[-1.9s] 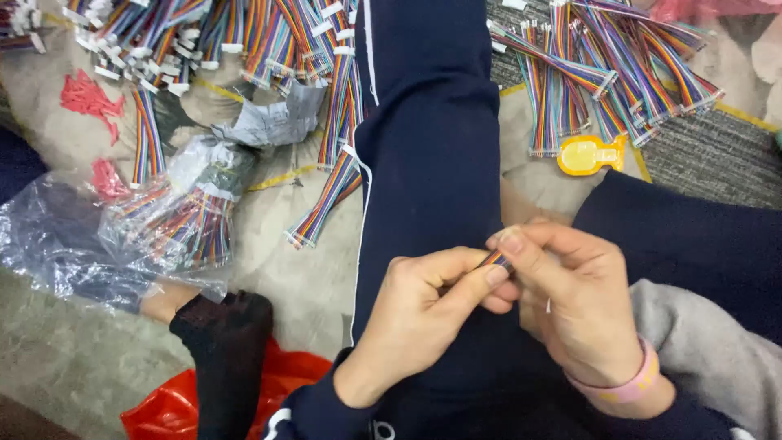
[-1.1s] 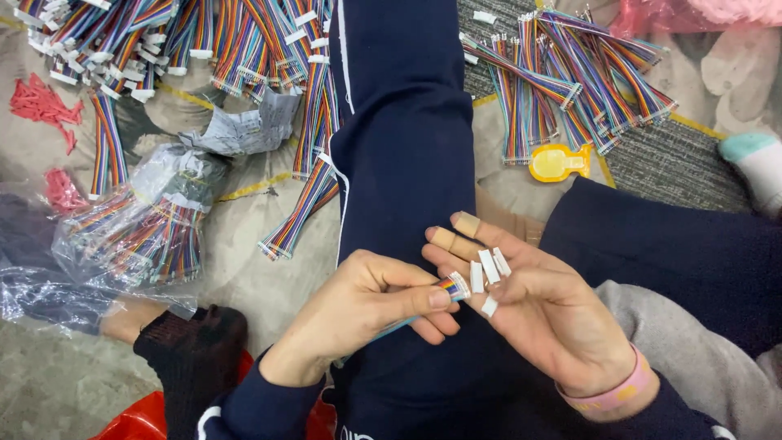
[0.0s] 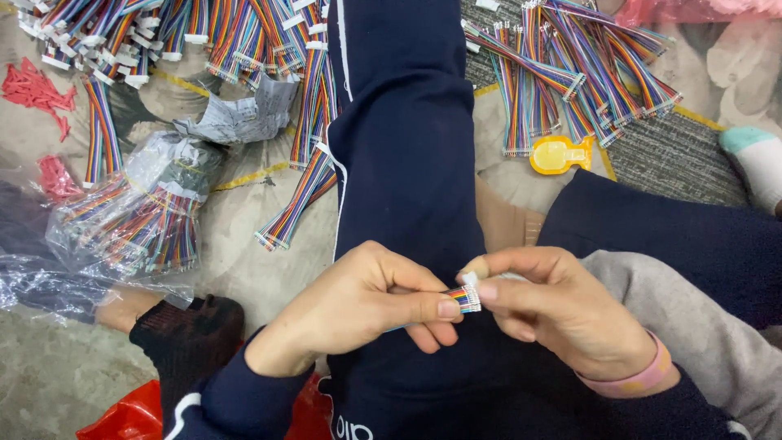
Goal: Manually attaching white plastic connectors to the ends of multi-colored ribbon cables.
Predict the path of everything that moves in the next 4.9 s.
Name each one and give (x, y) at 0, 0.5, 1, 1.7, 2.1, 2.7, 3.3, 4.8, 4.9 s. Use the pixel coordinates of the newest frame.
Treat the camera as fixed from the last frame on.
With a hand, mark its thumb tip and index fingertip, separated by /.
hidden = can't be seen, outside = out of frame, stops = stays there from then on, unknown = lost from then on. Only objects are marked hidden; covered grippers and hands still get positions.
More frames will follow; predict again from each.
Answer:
rainbow ribbon cable: (401, 321) (392, 325) (392, 322) (390, 321) (389, 323) (382, 319) (381, 310) (379, 302) (386, 306)
left hand: (448, 308)/(458, 320) (448, 309)/(451, 324) (447, 304)/(451, 321) (443, 306)/(444, 324) (442, 305)/(441, 325) (446, 302)/(441, 324) (446, 300)/(440, 326) (441, 276)/(444, 288) (445, 282)/(447, 297)
right hand: (488, 289)/(466, 283) (490, 287)/(468, 278) (488, 286)/(464, 278) (480, 288)/(459, 280) (478, 297)/(458, 281) (467, 296)/(452, 281) (473, 294)/(459, 283) (478, 288)/(469, 279) (478, 289)/(465, 280)

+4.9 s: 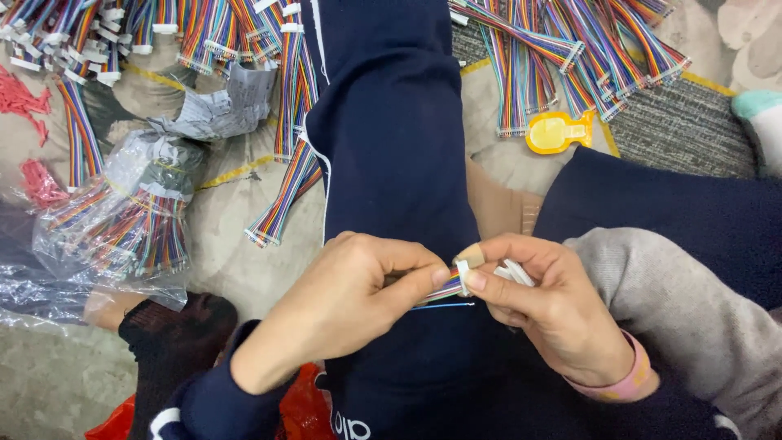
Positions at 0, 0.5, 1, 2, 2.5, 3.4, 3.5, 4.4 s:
rainbow ribbon cable: (379, 302) (370, 287) (379, 292) (386, 293) (382, 290) (390, 274) (392, 275) (394, 269)
white plastic connector: (464, 276) (463, 270) (464, 277) (466, 270) (467, 264) (477, 251) (480, 252) (474, 250)
handful of white plastic connectors: (513, 274) (511, 274) (512, 272) (517, 268) (516, 266) (529, 284) (531, 284) (527, 262)
left hand: (438, 276)/(441, 290) (442, 277)/(427, 295) (445, 279)/(439, 297) (457, 288)/(439, 308) (457, 274)/(439, 299) (473, 272)/(479, 261) (475, 275)/(475, 268) (465, 270)/(468, 260)
right hand: (475, 280)/(461, 271) (473, 278)/(465, 260) (479, 278)/(462, 268) (482, 270)/(464, 264) (486, 265)/(464, 254) (500, 252)/(477, 236) (500, 250)/(477, 234) (495, 256)/(474, 236)

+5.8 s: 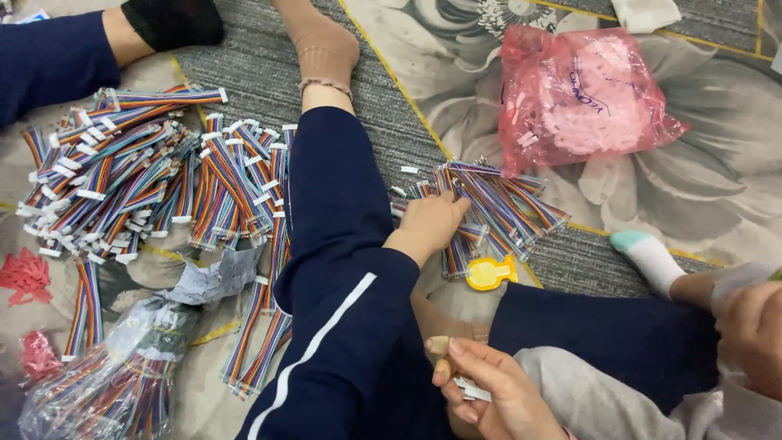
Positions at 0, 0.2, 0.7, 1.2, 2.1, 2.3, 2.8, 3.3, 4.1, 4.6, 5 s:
rainbow ribbon cable: hidden hidden (398, 319) (362, 334) (319, 423) outside outside outside outside outside outside
handful of white plastic connectors: (472, 389) (470, 390) (456, 426) hidden hidden hidden hidden hidden hidden (417, 372) (415, 391)
left hand: (449, 218)/(456, 209) (453, 219)/(462, 219) (389, 348)/(406, 326) (396, 391)/(421, 377) (333, 355)/(359, 339) (386, 400)/(404, 406) (393, 401)/(409, 406) (396, 404)/(414, 413) (395, 404)/(413, 403) (378, 391)/(394, 399) (367, 402)/(383, 408)
right hand: (457, 346)/(429, 346) (461, 339)/(433, 342) (428, 391)/(401, 395) (417, 409)/(410, 429) outside (422, 376)/(398, 368) (408, 383)/(396, 380) (417, 384)/(402, 378) (415, 365)/(404, 370) (430, 367)/(397, 342) (412, 375)/(389, 367)

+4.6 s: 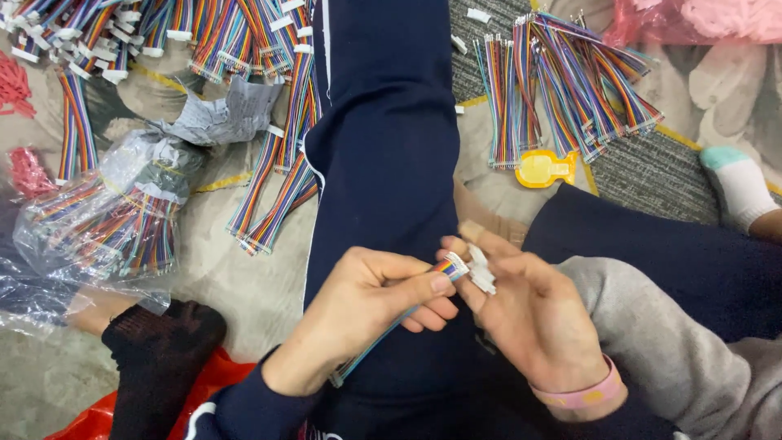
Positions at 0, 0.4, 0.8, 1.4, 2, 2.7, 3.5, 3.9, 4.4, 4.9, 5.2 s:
rainbow ribbon cable: (391, 321) (376, 325) (378, 327) (377, 326) (375, 327) (369, 330) (376, 318) (379, 316) (381, 317) (377, 310) (372, 310)
white plastic connector: hidden (466, 259) (461, 280) (461, 285) (461, 289) (459, 296) (458, 289) (462, 290) (461, 292) (457, 290) (452, 294)
handful of white plastic connectors: (481, 270) (479, 289) hidden hidden hidden (500, 292) (497, 293) (500, 292) (499, 292) (493, 298) (489, 299)
left hand: (440, 281)/(452, 292) (429, 289)/(441, 299) (432, 303)/(442, 317) (431, 304)/(439, 323) (437, 306)/(440, 327) (435, 314)/(434, 330) (443, 304)/(446, 324) (428, 279)/(434, 310) (430, 297)/(442, 318) (432, 295)/(419, 327) (430, 298)/(415, 328)
right hand: (503, 267)/(460, 234) (481, 272)/(450, 259) (479, 284)/(453, 273) (481, 283)/(454, 272) (479, 288)/(451, 277) (469, 304)/(453, 289) (464, 299)/(450, 287) (473, 295)/(454, 282) (471, 297)/(455, 283) (459, 302)/(448, 291) (455, 304)/(447, 296)

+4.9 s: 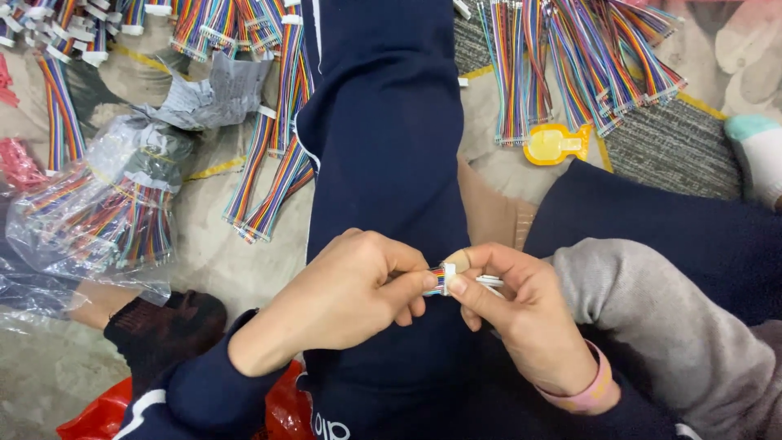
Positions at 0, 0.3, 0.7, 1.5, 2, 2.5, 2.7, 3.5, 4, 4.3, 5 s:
rainbow ribbon cable: (367, 301) (361, 300) (358, 291) (366, 286) (364, 285) (340, 250) (290, 175) (266, 167) (250, 161) stops
rainbow ribbon cable: hidden hidden hidden hidden hidden hidden hidden (681, 28) (485, 172) (425, 207) (387, 182)
white plastic connector: (450, 277) (445, 281) (450, 276) (450, 267) (449, 266) (415, 221) (301, 123) (291, 111) (285, 104) stops
handful of white plastic connectors: (490, 282) (486, 284) (488, 280) (487, 273) (487, 276) (502, 273) (507, 272) (501, 280) (487, 304) hidden hidden
left hand: (424, 282)/(412, 316) (422, 286)/(407, 317) (426, 286)/(408, 313) (421, 288)/(400, 310) (419, 281)/(412, 290) (396, 244)/(406, 245) (295, 141)/(270, 105) (616, 0)/outside (479, 174)/(523, 162) (406, 202)/(394, 135) (422, 271)/(450, 258)
right hand: (454, 288)/(443, 276) (450, 290)/(442, 282) (458, 283)/(446, 271) (458, 273)/(446, 259) (458, 273)/(446, 256) (470, 261)/(455, 244) (500, 236)/(473, 228) (501, 240)/(472, 237) (460, 248)/(450, 278) (437, 284)/(421, 302) (432, 279)/(423, 305)

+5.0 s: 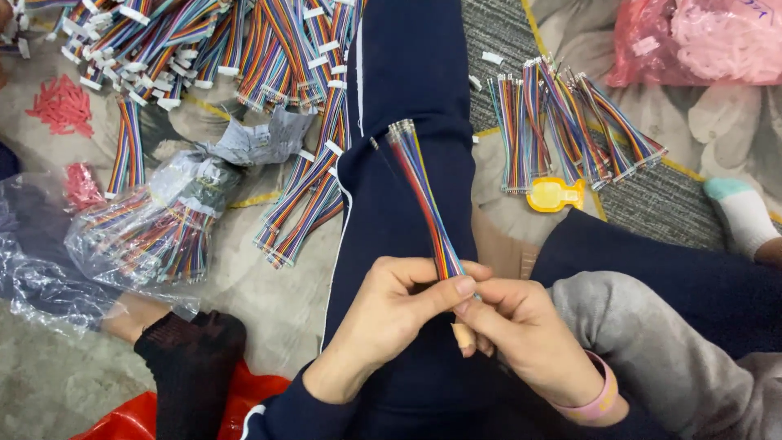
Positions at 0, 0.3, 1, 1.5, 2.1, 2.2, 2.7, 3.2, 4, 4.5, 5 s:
rainbow ribbon cable: (431, 214) (427, 219) (417, 290) (435, 342) (434, 343) (434, 343) (428, 338) (428, 338) (421, 339) (433, 340) (430, 335)
handful of white plastic connectors: hidden hidden (472, 358) (492, 328) (522, 284) (521, 285) hidden hidden (526, 288) hidden hidden
left hand: (464, 288)/(485, 280) (462, 279)/(487, 277) (419, 229)/(444, 219) (476, 295)/(494, 306) (475, 306)/(490, 308) (477, 306)/(491, 308) (473, 303)/(487, 304) (470, 299)/(485, 302) (468, 299)/(477, 300) (473, 299)/(485, 306) (470, 299)/(480, 300)
right hand: (463, 302)/(454, 325) (464, 305)/(460, 328) (431, 376)/(416, 382) (497, 285)/(478, 281) (483, 293)/(473, 283) (484, 288)/(473, 286) (486, 288)/(471, 281) (484, 286)/(471, 280) (476, 296)/(475, 291) (488, 289)/(482, 276) (488, 289)/(475, 283)

